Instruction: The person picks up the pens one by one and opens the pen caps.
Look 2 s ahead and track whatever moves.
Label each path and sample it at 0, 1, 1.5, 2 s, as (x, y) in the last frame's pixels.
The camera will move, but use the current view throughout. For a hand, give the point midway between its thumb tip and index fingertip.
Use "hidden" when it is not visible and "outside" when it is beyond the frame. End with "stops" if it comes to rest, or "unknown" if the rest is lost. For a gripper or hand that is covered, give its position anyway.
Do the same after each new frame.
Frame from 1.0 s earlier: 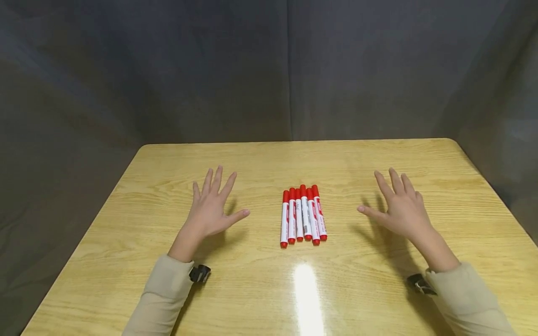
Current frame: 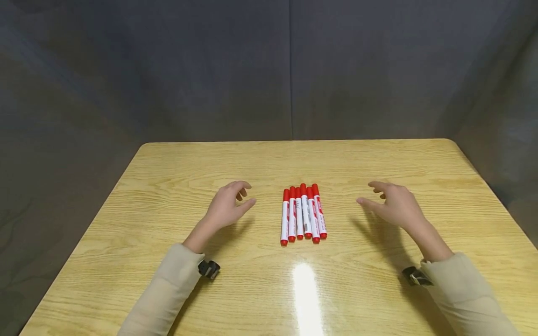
left hand: (256, 193) (277, 208) (283, 213) (284, 217)
right hand: (359, 190) (351, 190) (347, 187) (345, 187)

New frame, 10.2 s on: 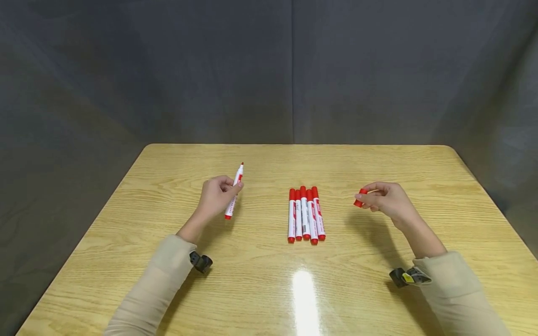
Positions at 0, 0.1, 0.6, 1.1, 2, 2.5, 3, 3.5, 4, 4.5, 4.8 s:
white marker with red end: (235, 192) (231, 191) (210, 189) (199, 193) (195, 199) stops
left hand: (243, 186) (239, 185) (219, 183) (207, 185) (203, 195) stops

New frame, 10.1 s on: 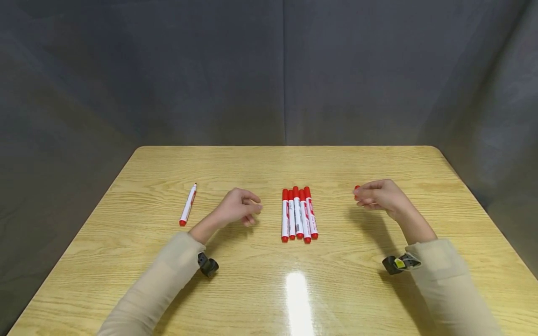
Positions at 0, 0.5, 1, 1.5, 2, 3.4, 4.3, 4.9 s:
white marker with red end: (285, 221) (285, 221) (285, 221) (285, 221) (285, 221) (279, 217) (283, 210) (287, 212)
red marker cap: (285, 194) (285, 194) (285, 194) (285, 194) (285, 194) (286, 188) (289, 179) (294, 180)
left hand: (263, 203) (271, 205) (277, 210) (283, 213) (284, 214) (282, 210) (287, 204) (290, 206)
right hand: (350, 190) (348, 189) (344, 189) (343, 190) (342, 190) (336, 191) (323, 186) (309, 181)

